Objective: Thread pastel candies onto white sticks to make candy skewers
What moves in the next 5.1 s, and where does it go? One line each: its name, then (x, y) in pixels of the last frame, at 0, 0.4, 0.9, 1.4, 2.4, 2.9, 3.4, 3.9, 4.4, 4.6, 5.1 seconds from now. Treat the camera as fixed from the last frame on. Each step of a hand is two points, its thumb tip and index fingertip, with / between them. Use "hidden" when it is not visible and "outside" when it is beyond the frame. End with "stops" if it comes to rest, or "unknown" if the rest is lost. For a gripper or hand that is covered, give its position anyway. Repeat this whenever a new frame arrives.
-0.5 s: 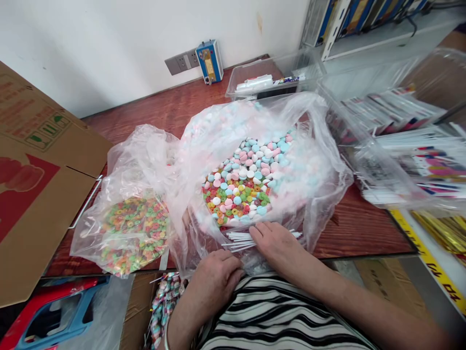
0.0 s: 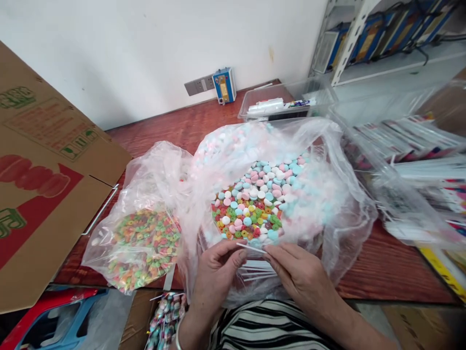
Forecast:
single white stick: (255, 249) (259, 243) (279, 217) (292, 217) (289, 218) (289, 208) (288, 211) (274, 212) (272, 215) (272, 216) (274, 220)
blue and white macaron candy: hidden hidden hidden hidden hidden (266, 197) (267, 200) (255, 195) (255, 196) (258, 197) (263, 204)
left hand: (245, 250)/(246, 245) (251, 238)/(251, 233) (275, 273)/(289, 268) (247, 195)/(249, 195) (251, 196)/(257, 193) (265, 194)/(264, 191) (269, 200)/(268, 194) (255, 193)/(255, 191) (257, 196)/(255, 190) (260, 198)/(258, 191) (262, 208)/(264, 200)
right hand: (270, 256)/(263, 252) (272, 252)/(264, 249) (282, 222)/(272, 219) (288, 218)/(280, 218) (288, 218)/(277, 219) (273, 201)/(272, 202) (272, 205)/(269, 203) (275, 217)/(260, 210) (270, 219)/(256, 218) (271, 218)/(258, 221) (269, 218)/(268, 229)

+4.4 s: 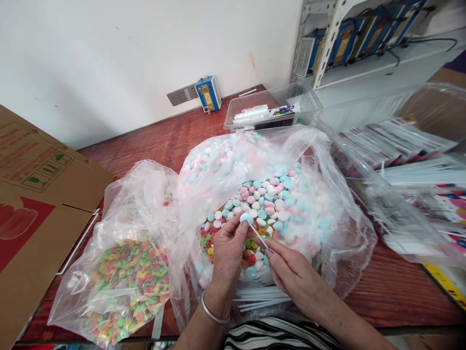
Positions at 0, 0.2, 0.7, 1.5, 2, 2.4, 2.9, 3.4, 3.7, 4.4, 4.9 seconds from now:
single white stick: (265, 244) (266, 245) (268, 247) (257, 256) (251, 253) (252, 252) (253, 249) (252, 256) (252, 260) (282, 249) (278, 247)
blue and white macaron candy: (246, 220) (249, 221) (256, 229) (248, 246) (242, 246) (243, 245) (244, 243) (244, 248) (245, 253) (272, 242) (269, 241)
green gummy ring: hidden hidden hidden hidden (223, 234) (226, 238) (224, 234) (231, 245) (238, 249) (264, 238) (261, 236)
left hand: (247, 221)/(245, 212) (251, 223)/(249, 213) (255, 234)/(256, 223) (223, 239)/(229, 235) (222, 233)/(223, 231) (228, 239)/(226, 236) (222, 233)/(221, 234) (229, 242)/(225, 242) (238, 253)/(234, 244) (251, 231)/(250, 232) (258, 230)/(254, 230)
right hand: (264, 250)/(249, 248) (264, 248)/(251, 250) (263, 246)/(263, 259) (260, 254)/(264, 265) (254, 253)/(256, 264) (255, 254)/(257, 264) (255, 251)/(257, 263) (255, 255)/(259, 267) (253, 259)/(255, 276) (288, 252)/(281, 252) (283, 250)/(276, 252)

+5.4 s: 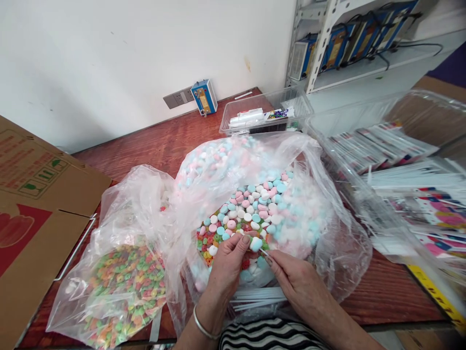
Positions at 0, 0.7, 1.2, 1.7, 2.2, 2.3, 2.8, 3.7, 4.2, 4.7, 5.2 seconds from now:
single white stick: (265, 254) (292, 242) (293, 244) (289, 243) (282, 253) (280, 253) (281, 256) (279, 254) (265, 254) (268, 259) (255, 260)
blue and white macaron candy: (256, 244) (285, 233) (286, 233) (282, 232) (275, 243) (273, 243) (274, 247) (272, 244) (259, 244) (263, 249) (246, 254)
green gummy ring: (249, 239) (280, 226) (280, 227) (276, 226) (268, 236) (266, 236) (268, 239) (268, 236) (255, 238) (247, 244) (240, 249)
blue and white macaron candy: hidden hidden hidden (257, 222) (251, 218) (250, 219) (254, 222) (265, 229) (252, 232) (242, 239) (235, 245)
left hand: (250, 235)/(257, 235) (253, 227)/(262, 222) (257, 221)/(256, 222) (258, 226)/(258, 219) (251, 218)/(249, 212) (252, 219)/(249, 212) (258, 226)/(253, 215) (262, 235)/(266, 225) (244, 213)/(253, 217) (247, 220)/(258, 232) (207, 240)/(211, 231)
right hand: (271, 259)/(264, 265) (290, 243)/(292, 259) (292, 244)/(292, 259) (289, 244)/(289, 258) (286, 256)/(277, 261) (284, 257)/(276, 263) (283, 259)/(278, 271) (274, 251)/(266, 260) (267, 255)/(262, 261) (268, 264)/(265, 262) (256, 262)/(259, 273)

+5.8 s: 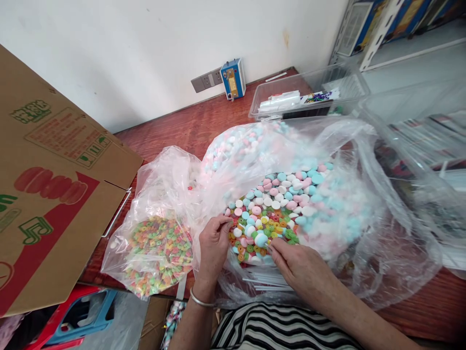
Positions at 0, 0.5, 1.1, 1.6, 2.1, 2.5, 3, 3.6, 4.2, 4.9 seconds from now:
single white stick: (269, 246) (269, 250) (276, 245) (280, 243) (298, 243) (336, 230) (340, 232) (344, 231) (324, 236) (323, 237)
blue and white macaron candy: (261, 239) (259, 243) (268, 238) (270, 234) (293, 233) (330, 219) (333, 220) (338, 220) (316, 226) (316, 226)
green gummy ring: (255, 234) (254, 238) (262, 233) (264, 229) (290, 226) (325, 212) (328, 213) (334, 212) (311, 218) (312, 218)
blue and white macaron candy: (250, 230) (249, 233) (257, 227) (259, 224) (290, 218) (322, 205) (324, 206) (330, 205) (306, 211) (307, 210)
green gummy ring: hidden hidden hidden (252, 218) (289, 211) (318, 199) (320, 199) (325, 198) (300, 204) (303, 204)
blue and white macaron candy: hidden hidden hidden hidden hidden hidden hidden (294, 186) (291, 194) (297, 195)
left hand: (229, 223)/(232, 220) (235, 226)/(239, 222) (240, 218)/(244, 217) (250, 213)/(250, 209) (288, 206)/(293, 206) (300, 188)/(302, 183) (293, 193)/(303, 192) (297, 190)/(295, 186) (293, 195)/(287, 190) (298, 200)/(295, 196)
right hand: (272, 248)/(274, 257) (270, 251)/(272, 260) (277, 246)/(279, 257) (281, 245)/(283, 260) (301, 246)/(288, 243) (334, 232)/(328, 244) (340, 232)/(337, 245) (346, 233)/(338, 245) (327, 238)/(326, 254) (323, 235)/(324, 252)

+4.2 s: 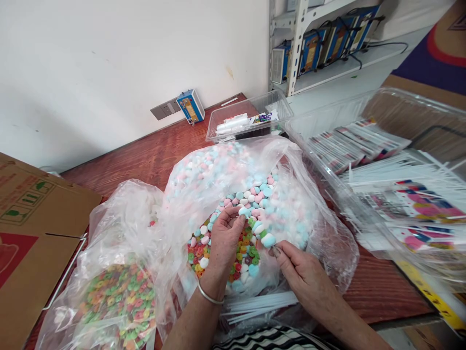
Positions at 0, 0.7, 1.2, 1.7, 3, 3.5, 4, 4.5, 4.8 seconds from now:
single white stick: (275, 249) (272, 251) (266, 250) (263, 255) (255, 248) (248, 262) (240, 276) (245, 275) (247, 270)
blue and white macaron candy: (268, 240) (266, 241) (261, 241) (258, 245) (248, 243) (241, 255) (232, 270) (237, 269) (240, 265)
green gummy ring: (263, 233) (261, 234) (257, 234) (253, 238) (243, 238) (235, 251) (226, 265) (232, 266) (234, 261)
blue and white macaron candy: (258, 227) (257, 227) (253, 226) (249, 232) (239, 233) (230, 246) (221, 261) (226, 262) (229, 257)
green gummy ring: (253, 222) (253, 221) (250, 220) (245, 226) (234, 228) (224, 242) (215, 259) (221, 259) (223, 255)
blue and white macaron candy: (244, 213) (248, 214) (247, 213) (241, 221) (229, 223) (218, 240) (209, 256) (214, 257) (218, 253)
left hand: (244, 214)/(241, 209) (249, 219)/(247, 214) (241, 211)/(242, 212) (242, 212)/(245, 217) (201, 239)/(201, 229) (197, 250)/(201, 247) (200, 252)/(203, 251) (206, 260)/(210, 255) (204, 259)/(207, 245)
right hand: (276, 251)/(279, 267) (271, 249)/(275, 266) (266, 250)/(269, 267) (265, 255)/(263, 268) (252, 252)/(256, 265) (249, 264)/(252, 279) (242, 279)/(243, 292) (244, 274)/(244, 290) (246, 271)/(253, 287)

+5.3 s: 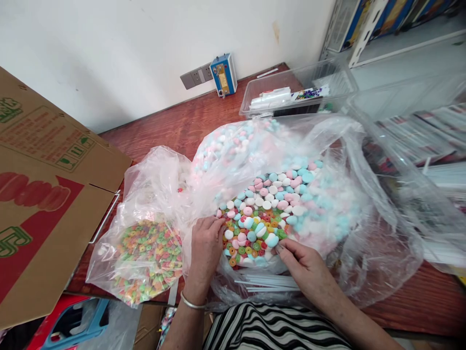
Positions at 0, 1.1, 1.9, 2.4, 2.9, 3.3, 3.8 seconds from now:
single white stick: (280, 247) (275, 252) (275, 251) (279, 252) (279, 253) (276, 251) (154, 267)
blue and white macaron candy: (272, 240) (267, 247) (266, 244) (272, 244) (272, 245) (268, 243) (154, 258)
green gummy ring: (266, 235) (260, 242) (259, 239) (266, 239) (266, 240) (262, 238) (154, 252)
blue and white macaron candy: (260, 229) (254, 236) (253, 234) (260, 233) (260, 235) (256, 231) (153, 246)
green gummy ring: (254, 226) (248, 231) (246, 229) (253, 230) (253, 230) (249, 227) (151, 239)
blue and white macaron candy: (248, 223) (241, 227) (239, 225) (244, 225) (245, 226) (242, 221) (150, 232)
left hand: (224, 225)/(227, 221) (249, 232)/(245, 221) (242, 226)/(239, 220) (255, 239)/(245, 217) (250, 233)/(245, 221) (242, 234)/(248, 209) (166, 251)/(165, 242)
right hand: (279, 247)/(281, 261) (274, 253)/(277, 270) (279, 255)/(269, 253) (275, 251)/(275, 264) (276, 251)/(282, 273) (272, 250)/(276, 269) (253, 277)/(260, 292)

